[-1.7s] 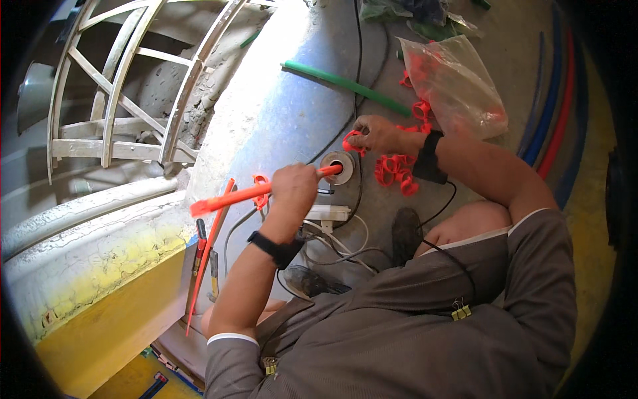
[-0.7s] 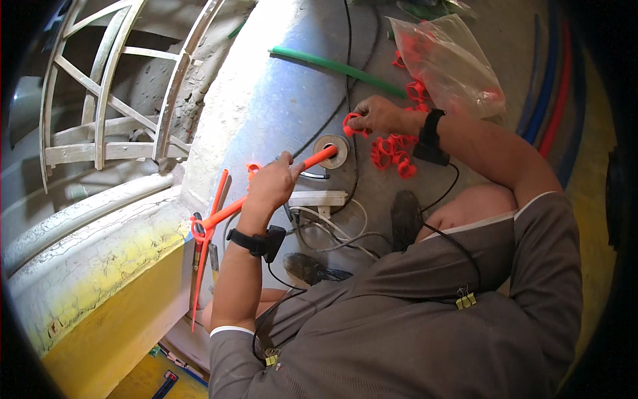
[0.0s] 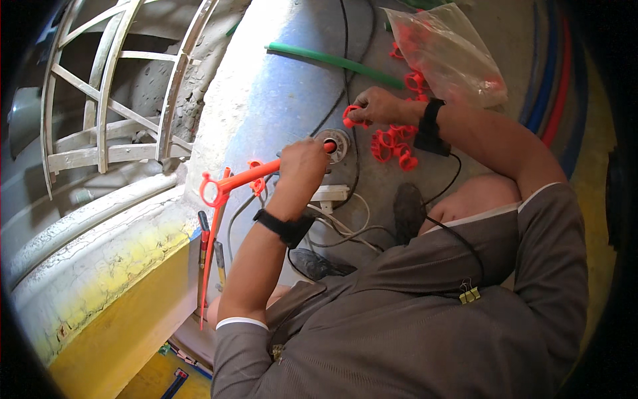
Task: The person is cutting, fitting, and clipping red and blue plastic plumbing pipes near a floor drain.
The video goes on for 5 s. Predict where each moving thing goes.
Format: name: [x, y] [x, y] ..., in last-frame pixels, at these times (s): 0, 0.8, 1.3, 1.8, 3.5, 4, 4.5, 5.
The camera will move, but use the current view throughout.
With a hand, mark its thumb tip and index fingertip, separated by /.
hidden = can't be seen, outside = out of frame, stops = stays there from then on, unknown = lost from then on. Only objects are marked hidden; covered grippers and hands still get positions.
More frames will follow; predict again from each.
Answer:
short red plastic pipe: [276, 166] [276, 189] [276, 179] [253, 190] [231, 213] [235, 205] [242, 210] [258, 200]
black pipe cutter: [312, 170] [312, 170] [312, 170] [312, 170] [274, 172] [276, 170] [282, 179] [300, 172]
red plastic pipe clip: [211, 192] [214, 239] [219, 243] [196, 253] [207, 266] [205, 262] [212, 261] [225, 249]
red plastic pipe clip: [353, 117] [351, 126] [338, 116] [321, 123] [265, 141] [271, 141] [279, 148] [292, 148]
left hand: [314, 152]/[317, 149] [291, 169]/[291, 170] [286, 161]/[288, 165] [273, 182]/[267, 171] [247, 177]/[252, 173] [254, 174]/[257, 169] [264, 179]/[265, 184] [272, 188]/[267, 184]
right hand: [350, 119]/[357, 119] [347, 134]/[354, 130] [335, 126]/[336, 122] [319, 139]/[318, 130] [282, 200]/[282, 164] [289, 194]/[287, 164] [288, 202]/[292, 185] [295, 189]/[314, 183]

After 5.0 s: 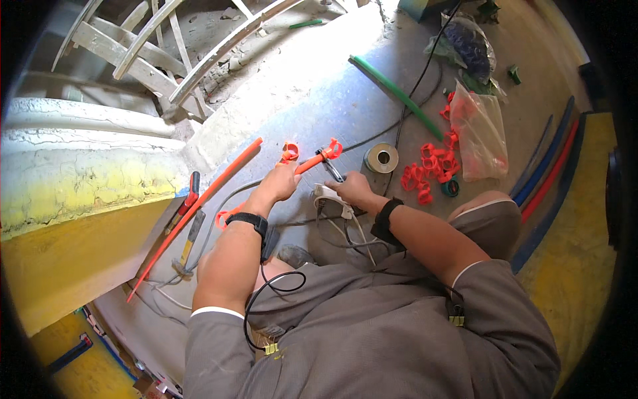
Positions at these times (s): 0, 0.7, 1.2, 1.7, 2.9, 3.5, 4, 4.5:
short red plastic pipe: [281, 182] [253, 135] [268, 132] [272, 155] [285, 159] [287, 179] [284, 187] [267, 149]
black pipe cutter: [334, 172] [328, 172] [328, 156] [327, 160] [333, 157] [332, 168] [321, 169] [330, 178]
red plastic pipe clip: [222, 219] [278, 181] [341, 120] [331, 129] [331, 129] [323, 147] stops
left hand: [302, 175]/[295, 170] [256, 132]/[250, 133] [242, 131]/[247, 133] [309, 143]/[302, 143] [301, 161]/[287, 161] [288, 185]/[282, 185] [280, 201]/[275, 200] [266, 168]/[258, 164]
right hand: [326, 184]/[340, 187] [322, 185]/[335, 197] [317, 163]/[322, 168] [324, 177]/[328, 177] [334, 177]/[338, 177] [328, 181]/[341, 183] [317, 181]/[336, 181] [326, 191]/[346, 187]

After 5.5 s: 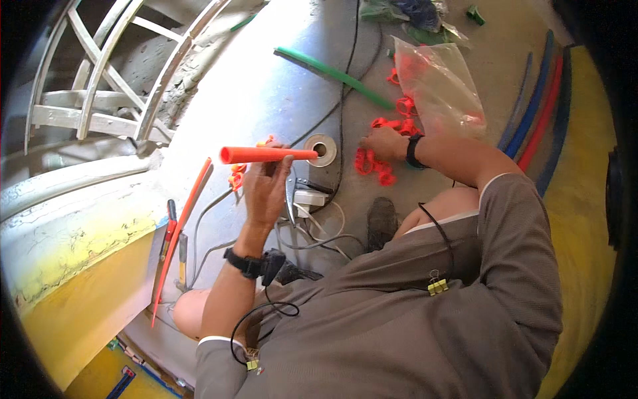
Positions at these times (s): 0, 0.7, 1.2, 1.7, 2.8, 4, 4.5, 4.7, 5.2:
short red plastic pipe: [267, 155] [280, 149] [266, 165] [269, 169] [263, 170] [209, 162] [260, 162] [276, 152] [264, 157]
red plastic pipe clip: hidden [361, 142] [347, 134] [348, 131] [341, 133] [193, 217] [197, 177] [224, 154] [198, 164]
red plastic pipe clip: hidden hidden hidden hidden hidden [376, 126] [362, 122] [361, 135] [355, 123]
left hand: [289, 158]/[284, 146] [299, 150]/[293, 147] [268, 159]/[266, 160] [266, 159]/[267, 162] [255, 162]/[260, 164] [214, 165]/[205, 152] [292, 162]/[295, 154] [306, 156]/[303, 154] [289, 159]/[289, 157]
right hand: [372, 154]/[361, 146] [363, 147]/[364, 144] [345, 141]/[344, 140] [344, 137]/[346, 135] [337, 141]/[338, 134] [380, 145]/[382, 141] [357, 132]/[366, 132] [351, 131]/[365, 135] [348, 120]/[363, 127]

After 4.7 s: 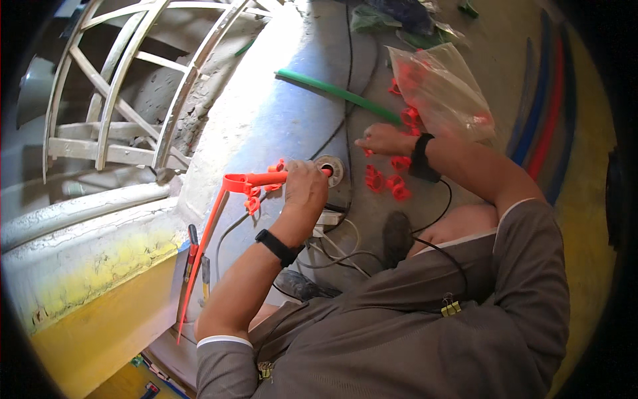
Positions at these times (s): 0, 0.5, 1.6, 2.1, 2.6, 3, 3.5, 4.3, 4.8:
short red plastic pipe: [284, 177] [273, 182] [271, 193] [278, 201] [281, 188] [283, 188] [274, 199] [273, 200] [202, 214]
red plastic pipe clip: [234, 183] [210, 193] [207, 220] [224, 240] [234, 208] [243, 204] [214, 232] [212, 248] [180, 266]
red plastic pipe clip: [368, 151] [360, 140] [362, 145] [357, 150] [360, 148] [361, 148] [357, 150] [331, 154] [226, 158]
left hand: [313, 178]/[310, 176] [297, 182]/[298, 180] [292, 189]/[286, 188] [290, 189]/[284, 194] [311, 174]/[305, 176] [315, 179]/[313, 177] [294, 187]/[287, 192] [284, 193]/[282, 193] [208, 206]/[205, 197]
right hand: [357, 148]/[372, 150] [352, 137]/[369, 142] [360, 150]/[363, 138] [351, 152]/[356, 151] [354, 149]/[361, 152] [354, 147]/[359, 150] [351, 150]/[357, 152] [327, 159]/[325, 155] [233, 134]/[238, 156]

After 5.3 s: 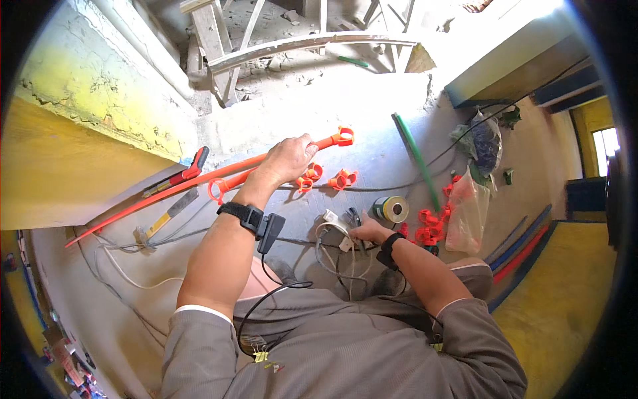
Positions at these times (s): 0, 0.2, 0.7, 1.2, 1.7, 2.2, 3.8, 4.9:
short red plastic pipe: [279, 161] [289, 165] [298, 177] [308, 174] [307, 180] [288, 176] [312, 137] [298, 160]
black pipe cutter: [355, 219] [359, 196] [352, 181] [356, 179] [354, 184] [344, 190] [404, 159] [355, 189]
red plastic pipe clip: [216, 190] [227, 201] [227, 199] [237, 197] [242, 199] [226, 200] [366, 160] [340, 144]
red plastic pipe clip: [344, 137] [351, 132] [365, 159] [367, 156] [363, 159] [345, 156] [342, 170] [342, 170]
left hand: [319, 148]/[309, 146] [332, 144]/[322, 141] [345, 167]/[336, 166] [349, 166]/[338, 165] [353, 178]/[335, 170] [338, 169]/[315, 152] [271, 100]/[286, 114] [328, 153]/[316, 159]
right hand: [347, 235]/[365, 211] [352, 203]/[351, 202] [341, 196]/[344, 170] [345, 191]/[349, 166] [342, 194]/[343, 171] [339, 217]/[339, 205] [382, 162]/[374, 165] [346, 217]/[336, 199]

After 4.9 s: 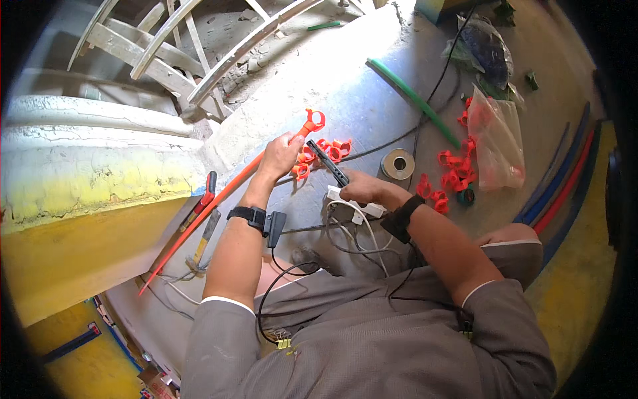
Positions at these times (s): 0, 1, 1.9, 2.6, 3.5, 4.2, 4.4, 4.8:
short red plastic pipe: [276, 157] [288, 165] [292, 175] [287, 175] [387, 145] [366, 154] [354, 155] [371, 158]
black pipe cutter: [330, 166] [336, 163] [338, 171] [336, 173] [393, 185] stops
red plastic pipe clip: [315, 121] [324, 131] [324, 141] [323, 146] hidden hidden hidden hidden
left hand: [301, 138]/[296, 147] [314, 145]/[310, 155] [315, 158]/[307, 167] [288, 181]/[282, 181] [396, 150]/[390, 141] [375, 158]/[368, 150] [355, 152]/[348, 148] [381, 161]/[375, 159]
right hand: [344, 193]/[333, 177] [345, 191]/[335, 159] [346, 195]/[338, 177] [333, 191]/[352, 193] [455, 203]/[451, 199] [419, 196]/[416, 187] [417, 194]/[421, 189] [412, 189]/[413, 190]

